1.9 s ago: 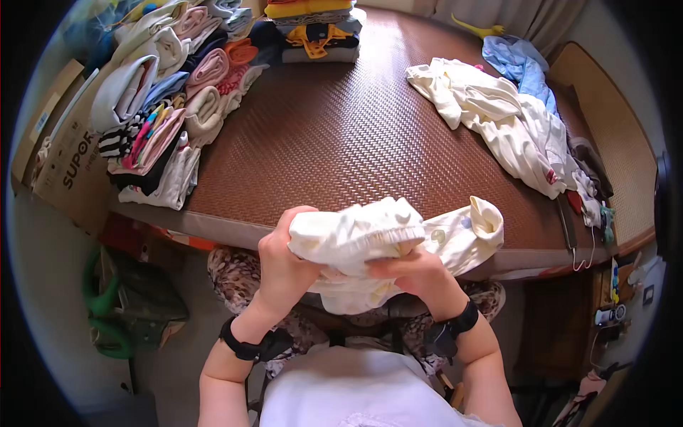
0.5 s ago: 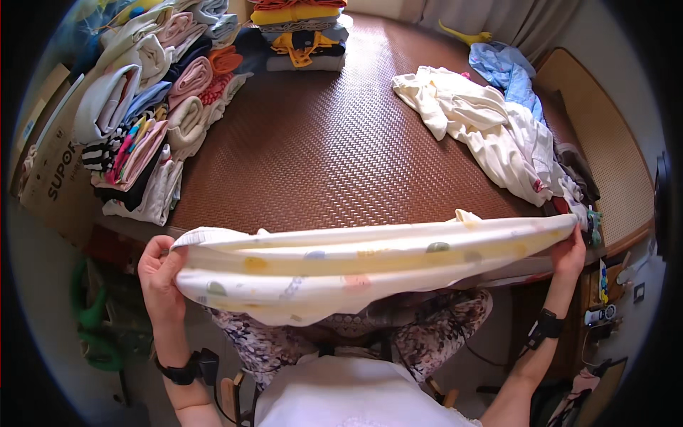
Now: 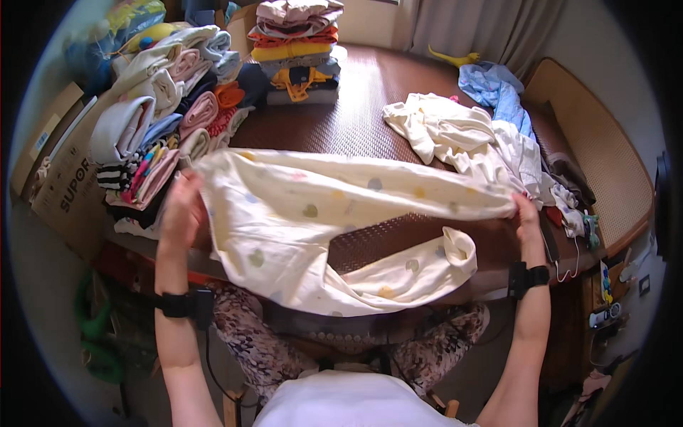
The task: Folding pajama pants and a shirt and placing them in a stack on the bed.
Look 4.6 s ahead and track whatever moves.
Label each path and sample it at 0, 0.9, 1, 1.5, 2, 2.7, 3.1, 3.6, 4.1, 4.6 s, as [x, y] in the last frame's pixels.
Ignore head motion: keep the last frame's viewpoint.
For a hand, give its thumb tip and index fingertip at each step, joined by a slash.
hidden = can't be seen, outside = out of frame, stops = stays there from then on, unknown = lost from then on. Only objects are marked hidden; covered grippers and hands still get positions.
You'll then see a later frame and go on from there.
cream patterned pajama pants: [315, 219] [322, 212] [325, 212] [329, 223] [333, 218] [332, 191] [338, 192] [338, 218] stops
left hand: [200, 181]/[205, 176] [226, 179]/[234, 171] [228, 186]/[236, 180] [234, 199]/[235, 194] [243, 171]/[250, 176] [215, 223]/[223, 221] [226, 206]/[221, 202] [209, 216]/[209, 224] [209, 213]/[207, 218] [306, 236]/[310, 214]
right hand: [515, 193]/[510, 193] [507, 199]/[500, 200] [499, 200]/[492, 201] [491, 194]/[490, 189] [452, 251]/[456, 240] [513, 230]/[503, 220] [499, 203]/[495, 209] [511, 230]/[504, 236] [497, 231]/[505, 226] [345, 260]/[360, 228]

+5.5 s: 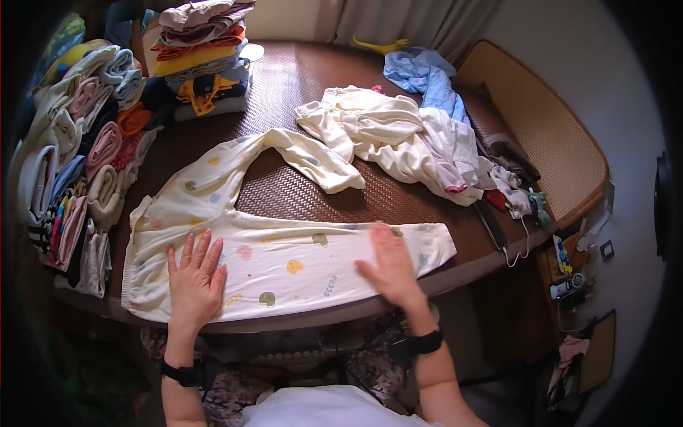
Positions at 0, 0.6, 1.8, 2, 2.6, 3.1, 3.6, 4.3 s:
cream patterned pajama pants: [261, 248] [251, 228] [246, 254] [250, 259] [238, 251] [275, 235] [270, 250] [266, 240]
left hand: [222, 271]/[218, 244] [229, 266]/[219, 239] [132, 216]/[134, 222] [105, 242]/[114, 241] [83, 207]/[99, 196] [175, 245]/[165, 220] [188, 337]/[186, 331] [177, 214]/[173, 191]
right hand: [355, 264]/[374, 229] [355, 174]/[362, 181] [435, 212]/[424, 215] [439, 215]/[432, 212] [459, 192]/[457, 195] [434, 193]/[437, 195] [439, 199]/[441, 204] [449, 195]/[459, 199]

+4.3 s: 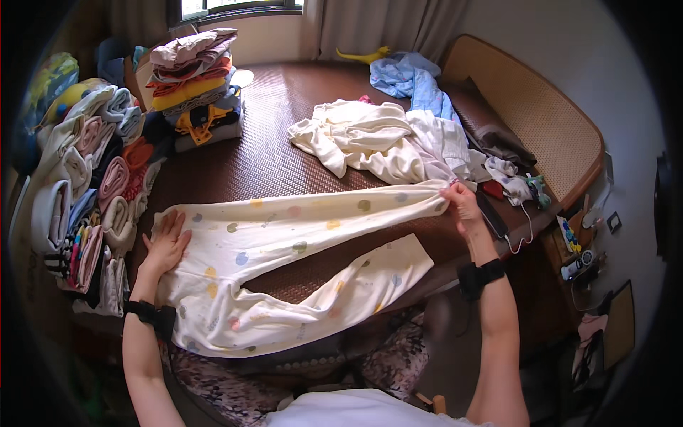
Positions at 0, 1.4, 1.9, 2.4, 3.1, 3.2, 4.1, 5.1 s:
cream patterned pajama pants: [272, 254] [273, 253] [271, 250] [271, 250] [242, 260] [242, 262] [262, 283] [282, 269]
left hand: [187, 237]/[180, 217] [188, 244]/[174, 219] [269, 281]/[271, 257] [258, 265]/[263, 252] [184, 344]/[169, 305] [179, 343]/[165, 307] [109, 288]/[108, 282] [146, 251]/[144, 256]
right hand: [440, 191]/[450, 193] [419, 200]/[423, 196] [358, 263]/[363, 227] [417, 295]/[420, 265] [425, 275]/[423, 261] [428, 274]/[426, 264] [517, 223]/[512, 217] [429, 225]/[436, 229]

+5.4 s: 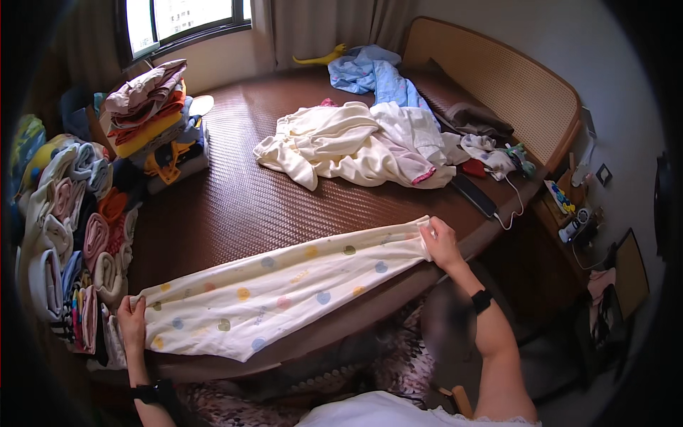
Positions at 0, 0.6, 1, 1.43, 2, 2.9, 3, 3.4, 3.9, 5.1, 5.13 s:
cream patterned pajama pants: [277, 294] [277, 292] [271, 317] [247, 207] [268, 331] [288, 304] [289, 297] [287, 297] [278, 302] stops
left hand: [142, 299]/[141, 304] [128, 304]/[124, 300] [71, 323]/[72, 319] [90, 279]/[89, 280] [94, 315]/[91, 307] [256, 319]/[252, 297] [260, 313]/[254, 290] [264, 305]/[253, 280] [257, 306]/[249, 283] [267, 306]/[249, 279] [269, 304]/[251, 277]
right hand: [421, 230]/[429, 230] [443, 211]/[445, 207] [514, 183]/[514, 176] [458, 167]/[458, 162] [468, 202]/[470, 198] [431, 198]/[442, 199] [434, 190]/[442, 193] [425, 203]/[431, 198] [317, 290]/[316, 256] [370, 243]/[370, 225] [365, 245]/[365, 226]

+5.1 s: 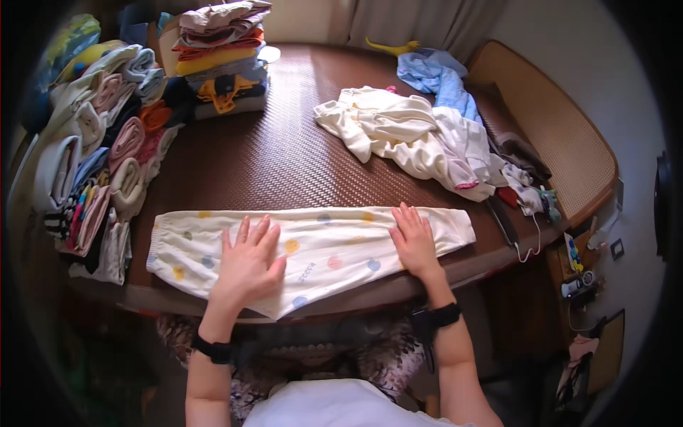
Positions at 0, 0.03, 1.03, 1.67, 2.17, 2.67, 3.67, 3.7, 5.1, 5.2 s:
cream patterned pajama pants: [306, 256] [306, 256] [306, 256] [286, 257] [276, 260] [285, 260] [295, 255] [295, 254] [313, 257] [314, 257]
left hand: [285, 258]/[275, 227] [288, 256]/[277, 226] [215, 240]/[191, 216] [161, 212]/[154, 202] [166, 252]/[160, 246] [174, 233]/[167, 228] [167, 222]/[162, 226] [168, 222]/[162, 221] [260, 256]/[250, 229] [260, 256]/[249, 229]

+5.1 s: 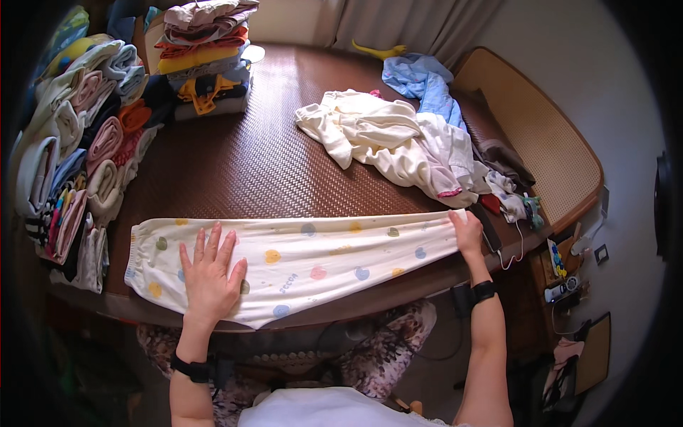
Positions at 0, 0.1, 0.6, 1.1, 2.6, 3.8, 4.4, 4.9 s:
cream patterned pajama pants: [293, 265] [295, 265] [299, 255] [252, 269] [278, 272] stops
left hand: [240, 264]/[229, 236] [240, 263]/[229, 236] [256, 252]/[246, 229] [219, 239]/[235, 240] [214, 251]/[201, 232] unknown
right hand: [447, 213]/[454, 218] [446, 214]/[453, 222] [441, 209]/[446, 206] [248, 260]/[253, 260] [411, 309]/[411, 271] outside outside outside

